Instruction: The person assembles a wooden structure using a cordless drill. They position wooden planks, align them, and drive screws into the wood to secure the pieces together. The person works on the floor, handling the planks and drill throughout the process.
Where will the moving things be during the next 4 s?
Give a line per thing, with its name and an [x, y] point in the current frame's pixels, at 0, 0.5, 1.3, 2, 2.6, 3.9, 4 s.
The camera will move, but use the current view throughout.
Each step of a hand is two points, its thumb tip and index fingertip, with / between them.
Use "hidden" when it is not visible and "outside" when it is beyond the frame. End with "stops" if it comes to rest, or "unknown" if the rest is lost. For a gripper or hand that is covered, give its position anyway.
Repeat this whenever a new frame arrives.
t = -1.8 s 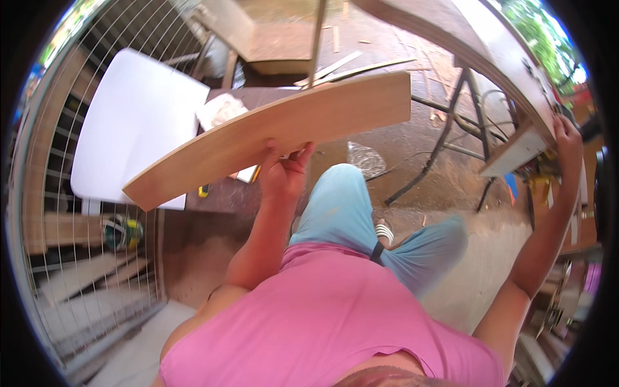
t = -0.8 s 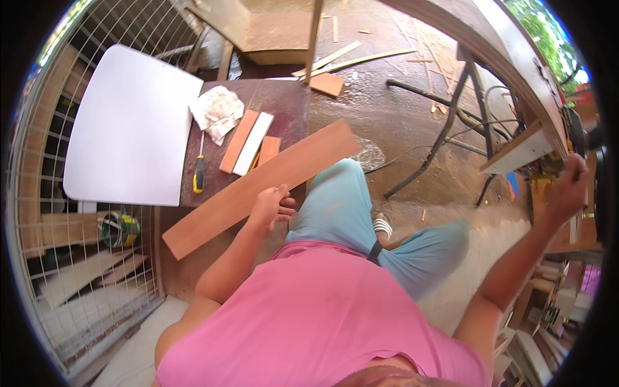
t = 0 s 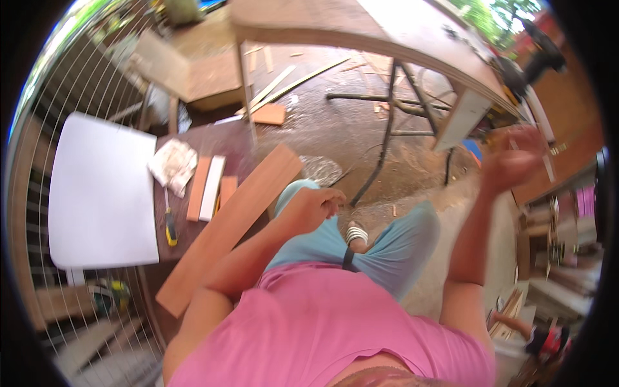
long wooden plank: [230, 223] [226, 234] [237, 250] stops
black and yellow cordless drill: [530, 66] [530, 66] [533, 190] [337, 174] [330, 175] [315, 166] [315, 166]
left hand: [334, 206]/[337, 203] [271, 167]/[268, 167] [272, 185]/[269, 186] [287, 178]/[288, 177] stops
right hand: [446, 136]/[454, 131] [496, 87]/[502, 80] [572, 215]/[570, 165] [342, 182]/[331, 175] [335, 181]/[325, 176] [321, 173]/[317, 170] [321, 173]/[316, 170]

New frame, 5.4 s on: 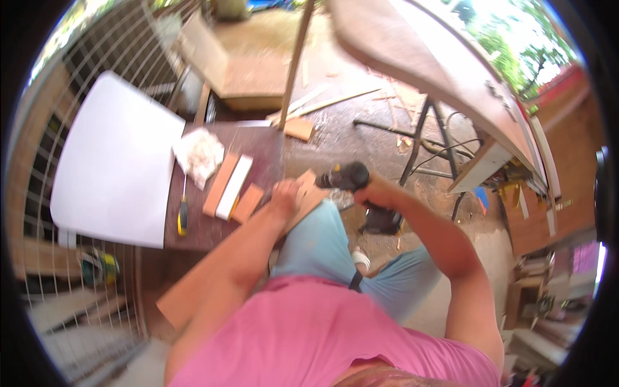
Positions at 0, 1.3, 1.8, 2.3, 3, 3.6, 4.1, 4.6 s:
black and yellow cordless drill: [364, 192] [344, 205] [348, 209] [356, 210] [360, 203] [298, 235] [295, 231] [286, 228]
black screw: hidden [507, 102] hidden hidden [246, 240] stops
left hand: [297, 192]/[302, 183] [495, 91]/[477, 70] [488, 69]/[478, 60] outside [248, 240]/[249, 237] [252, 242]/[251, 238] [254, 240]/[255, 236] [255, 239]/[257, 235]
right hand: [358, 199]/[355, 197] [337, 209]/[336, 209] [340, 212]/[340, 211] [348, 213]/[348, 208] [356, 206]/[354, 204] [298, 244]/[294, 240] [295, 240]/[294, 237] [290, 240]/[288, 232]

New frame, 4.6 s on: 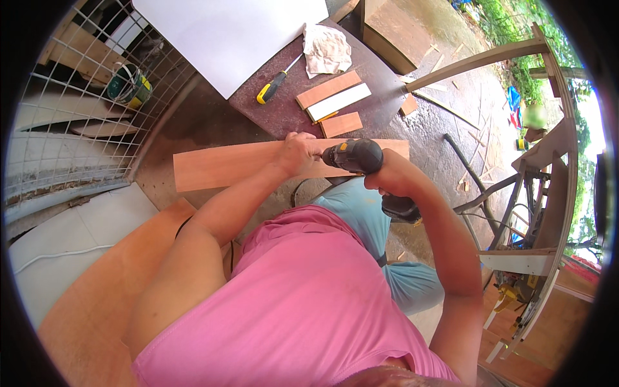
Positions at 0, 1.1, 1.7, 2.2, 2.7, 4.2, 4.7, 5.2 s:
long wooden plank: [288, 162] [290, 161] [289, 161] [293, 160] [323, 156] [311, 156] stops
black and yellow cordless drill: [373, 172] [365, 165] [361, 166] [374, 167] [404, 189] [405, 191] [414, 197] [417, 199]
left hand: [318, 156]/[322, 155] [318, 152]/[331, 147] [316, 153]/[321, 152] [316, 154]/[323, 148] [328, 135]/[333, 134] unknown
right hand: [370, 185]/[370, 176] [366, 177]/[365, 169] [362, 180]/[361, 171] [375, 179]/[369, 164] [397, 195]/[397, 193] [399, 192]/[399, 188] [409, 198]/[406, 189] [412, 201]/[409, 191]

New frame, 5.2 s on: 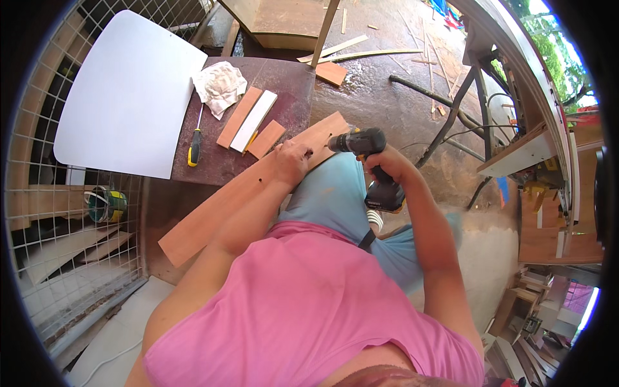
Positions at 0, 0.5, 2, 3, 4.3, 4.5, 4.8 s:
long wooden plank: [253, 187] [252, 188] [245, 194] [245, 194] [258, 179] [261, 169] [331, 121]
black and yellow cordless drill: [373, 161] [364, 163] [348, 152] [352, 154] [352, 160] [379, 159] [418, 139]
left hand: [308, 152]/[310, 152] [308, 156]/[309, 156] [308, 158]/[311, 162] [306, 158]/[316, 151] [240, 208]/[220, 177] [237, 208]/[228, 191] [303, 187]/[308, 167]
right hand: [368, 166]/[362, 158] [360, 171]/[355, 165] [349, 165]/[348, 162] [350, 167]/[345, 163] [348, 171]/[351, 169] [370, 166]/[371, 164] [406, 136]/[405, 135]

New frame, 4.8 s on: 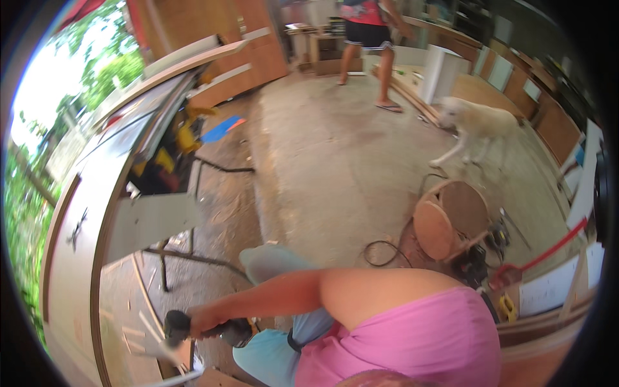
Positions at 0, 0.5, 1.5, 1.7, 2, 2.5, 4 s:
long wooden plank: [221, 379] [214, 376] hidden hidden outside hidden hidden
black and yellow cordless drill: [198, 327] [195, 311] [191, 302] [193, 305] [177, 316] [173, 333] [167, 348]
left hand: [282, 384]/[265, 381] outside unknown
right hand: [201, 343]/[201, 340] [196, 323]/[198, 323] [193, 308]/[178, 304] [196, 313]/[179, 309] [180, 314]/[162, 321] [181, 319]/[161, 338] [171, 333]/[151, 350]

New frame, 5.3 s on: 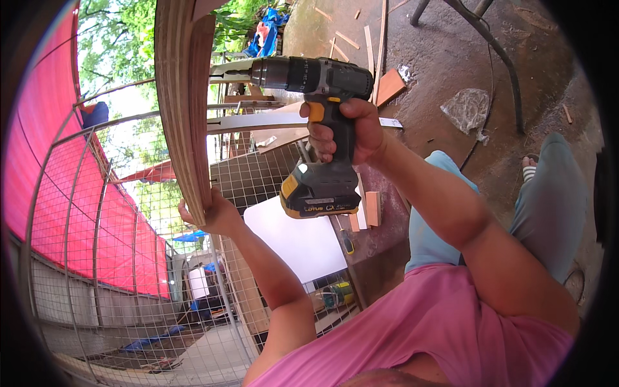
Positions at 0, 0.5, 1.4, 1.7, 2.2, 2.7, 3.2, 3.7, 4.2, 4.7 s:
long wooden plank: [200, 116] [202, 116] [203, 117] [202, 118] [203, 118] [201, 124] [202, 130] [197, 126] [198, 237] hidden
black and yellow cordless drill: [329, 122] [328, 122] [328, 124] [327, 123] [323, 118] [321, 118] [315, 124] [309, 121] [330, 111] [365, 95]
left hand: [211, 191]/[185, 199] [214, 192]/[195, 195] [211, 190]/[197, 194] [208, 191]/[195, 196] [210, 192]/[196, 197] [213, 191]/[193, 197] [212, 190]/[192, 194] [211, 192]/[192, 197] [211, 188]/[197, 187] [217, 187]/[201, 181]
right hand: [347, 105]/[302, 113] [344, 105]/[300, 114] [341, 105]/[307, 116] [339, 102]/[306, 115] [337, 109]/[299, 119] [334, 110]/[300, 118] [331, 105]/[297, 120] [324, 97]/[288, 115] [347, 93]/[300, 92] [371, 81]/[351, 77]

